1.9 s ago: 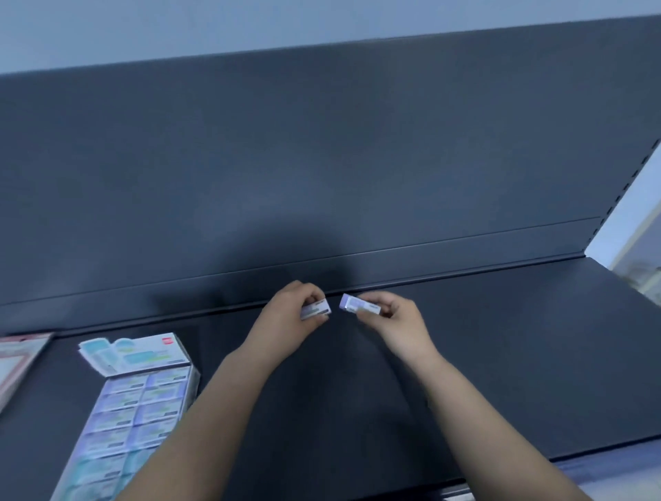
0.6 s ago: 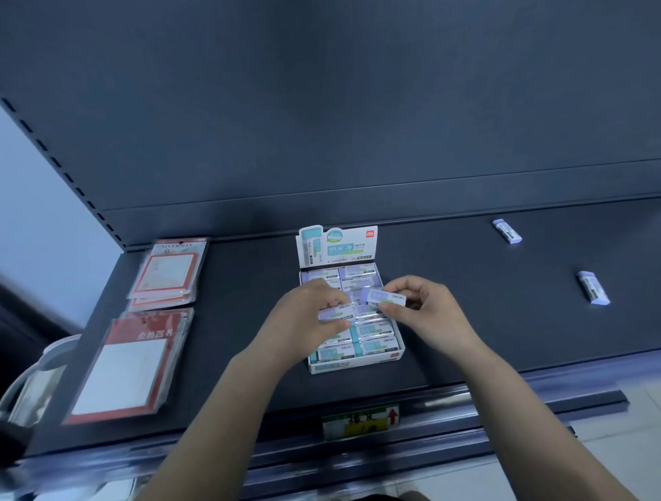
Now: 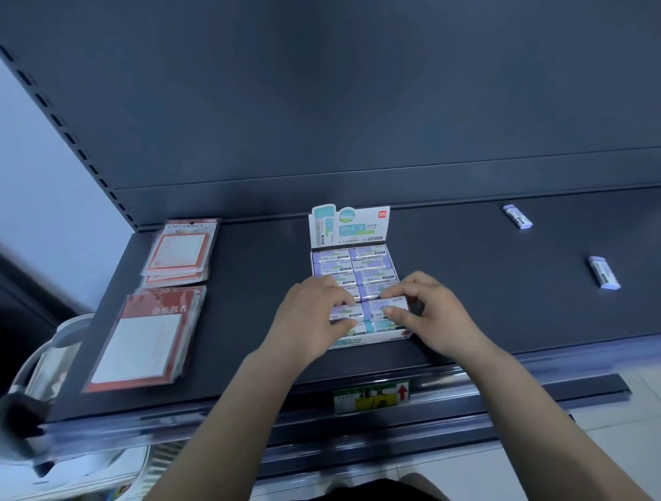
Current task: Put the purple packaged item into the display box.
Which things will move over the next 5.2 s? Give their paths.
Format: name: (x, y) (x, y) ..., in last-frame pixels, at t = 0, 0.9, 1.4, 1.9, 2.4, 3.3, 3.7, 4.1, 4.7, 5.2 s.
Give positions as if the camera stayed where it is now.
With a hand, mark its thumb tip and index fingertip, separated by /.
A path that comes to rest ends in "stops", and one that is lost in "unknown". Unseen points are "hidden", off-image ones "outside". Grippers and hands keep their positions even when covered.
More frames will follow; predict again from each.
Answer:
purple packaged eraser: (517, 216) (517, 216) (517, 216) (517, 216) (518, 214) (546, 221) (508, 243) (411, 278) (356, 309) (348, 323)
purple packaged eraser: (604, 273) (604, 273) (604, 273) (609, 265) (607, 239) (597, 219) (550, 238) (450, 267) (407, 297) (392, 316)
left hand: (359, 312)/(357, 295) (359, 296)/(361, 287) (473, 264)/(466, 250) (547, 233)/(533, 219) (536, 214)/(512, 214) (553, 230)/(553, 224) (516, 246)/(510, 240) (422, 275)/(408, 262) (361, 303)/(359, 302) (349, 319)/(343, 319)
right hand: (382, 307)/(377, 296) (395, 301)/(396, 287) (508, 272)/(510, 263) (589, 274)/(613, 266) (598, 238)/(599, 238) (581, 227)/(590, 217) (533, 250)/(545, 235) (443, 276)/(446, 262) (398, 302)/(398, 294) (385, 314)/(382, 309)

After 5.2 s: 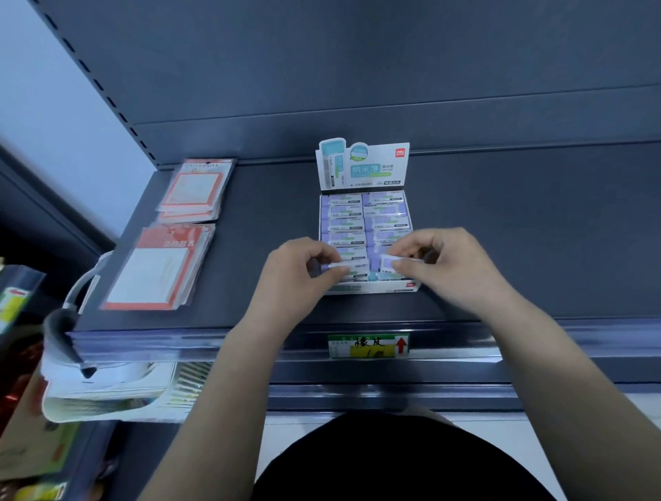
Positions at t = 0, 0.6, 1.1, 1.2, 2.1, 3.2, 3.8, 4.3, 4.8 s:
purple packaged eraser: (385, 210) (385, 210) (385, 210) (385, 210) (386, 211) (392, 167) (381, 209) stops
left hand: (349, 265)/(343, 264) (346, 263)/(354, 263) (343, 250)/(352, 248) (348, 239)/(355, 234) (375, 209)/(374, 199) (391, 183)/(387, 175) (351, 213)/(351, 200) (350, 219)/(348, 207) (354, 246)/(343, 226)
right hand: (390, 262)/(386, 256) (386, 259)/(375, 256) (397, 256)/(392, 259) (401, 246)/(395, 247) (400, 204)/(401, 207) (392, 180)/(394, 173) (388, 197)/(380, 197) (391, 206)/(385, 209) (382, 247)/(380, 235)

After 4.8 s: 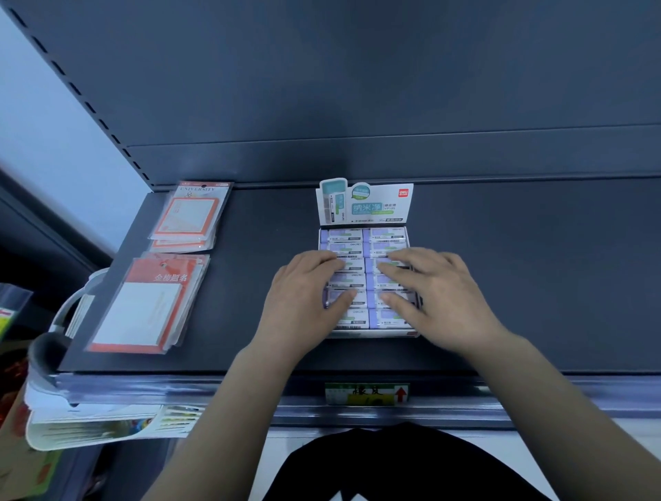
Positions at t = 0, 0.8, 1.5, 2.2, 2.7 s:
left hand: (354, 290)/(342, 264) (349, 256)/(345, 236) (351, 282)/(342, 255) (356, 313)/(347, 296) (342, 328)/(346, 325)
right hand: (383, 293)/(381, 274) (388, 254)/(383, 248) (381, 284)/(377, 268) (385, 308)/(378, 293) (394, 323)/(386, 318)

